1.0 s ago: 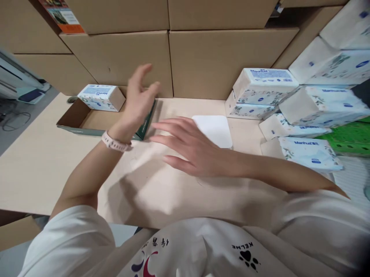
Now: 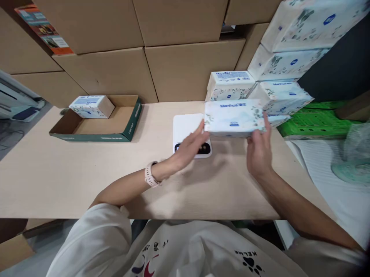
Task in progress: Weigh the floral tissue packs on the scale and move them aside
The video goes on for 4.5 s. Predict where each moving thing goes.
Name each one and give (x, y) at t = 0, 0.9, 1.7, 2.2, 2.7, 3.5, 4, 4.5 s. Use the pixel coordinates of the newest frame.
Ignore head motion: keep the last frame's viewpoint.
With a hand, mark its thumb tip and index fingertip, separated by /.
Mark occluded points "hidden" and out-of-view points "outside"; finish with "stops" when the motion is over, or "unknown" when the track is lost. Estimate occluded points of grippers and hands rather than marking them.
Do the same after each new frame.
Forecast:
white floral tissue pack: (234, 119) (193, 120) (193, 120) (193, 120) (193, 120) (193, 120) (117, 87) (109, 115)
left hand: (210, 131)/(209, 118) (164, 132)/(165, 126) (165, 132)/(169, 127) (166, 133)/(169, 129) (169, 134)/(172, 126) (173, 129)/(173, 119) (93, 88)/(95, 81) unknown
right hand: (253, 131)/(261, 110) (225, 123)/(216, 119) (223, 123)/(213, 122) (223, 124)/(213, 125) (222, 125)/(213, 126) (216, 126)/(212, 118) (130, 106)/(133, 86) (119, 119)/(118, 113)

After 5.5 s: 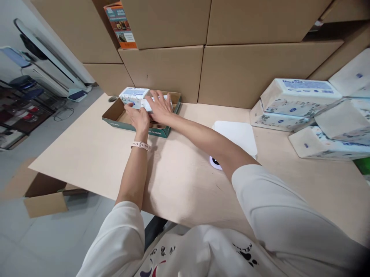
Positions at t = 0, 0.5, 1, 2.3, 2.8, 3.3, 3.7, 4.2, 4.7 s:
white floral tissue pack: (349, 122) (349, 122) (349, 122) (349, 122) outside (284, 116) (245, 127) stops
left hand: (141, 110)/(133, 103) (140, 113)/(137, 105) (143, 113)/(138, 106) (179, 100)/(182, 90) outside/(359, 93) unknown
right hand: (150, 114)/(147, 102) (149, 112)/(152, 103) (136, 92)/(143, 98) (285, 162)/(290, 143) unknown

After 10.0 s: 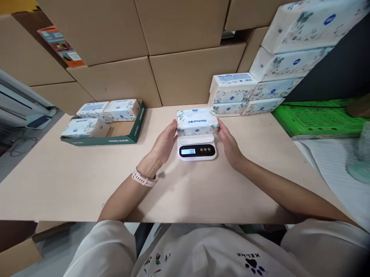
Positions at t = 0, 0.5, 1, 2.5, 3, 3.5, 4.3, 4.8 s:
white floral tissue pack: (197, 122) (198, 122) (198, 122) (198, 122) (112, 100) (112, 123) (117, 125) (117, 125)
left hand: (174, 124)/(180, 120) (168, 136)/(166, 131) (170, 139)/(168, 133) unknown
right hand: (218, 128)/(214, 118) (240, 122)/(226, 124) (239, 122)/(224, 126) (217, 125)/(210, 121) (136, 115)/(138, 88) (118, 130)/(119, 118) (259, 94)/(257, 89) (259, 93)/(251, 92)

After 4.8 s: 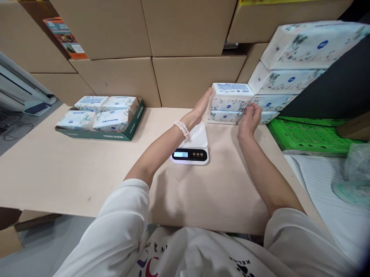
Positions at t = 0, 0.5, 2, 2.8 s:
white floral tissue pack: (231, 97) (222, 98) (193, 127) (193, 127)

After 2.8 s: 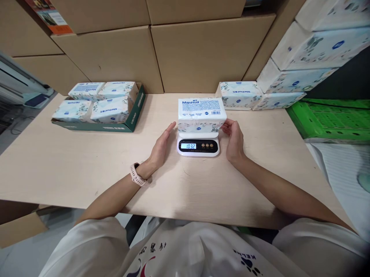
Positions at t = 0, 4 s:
left hand: (168, 128)/(178, 122) (152, 86)/(152, 83)
right hand: (235, 119)/(220, 120) (257, 111)/(259, 106)

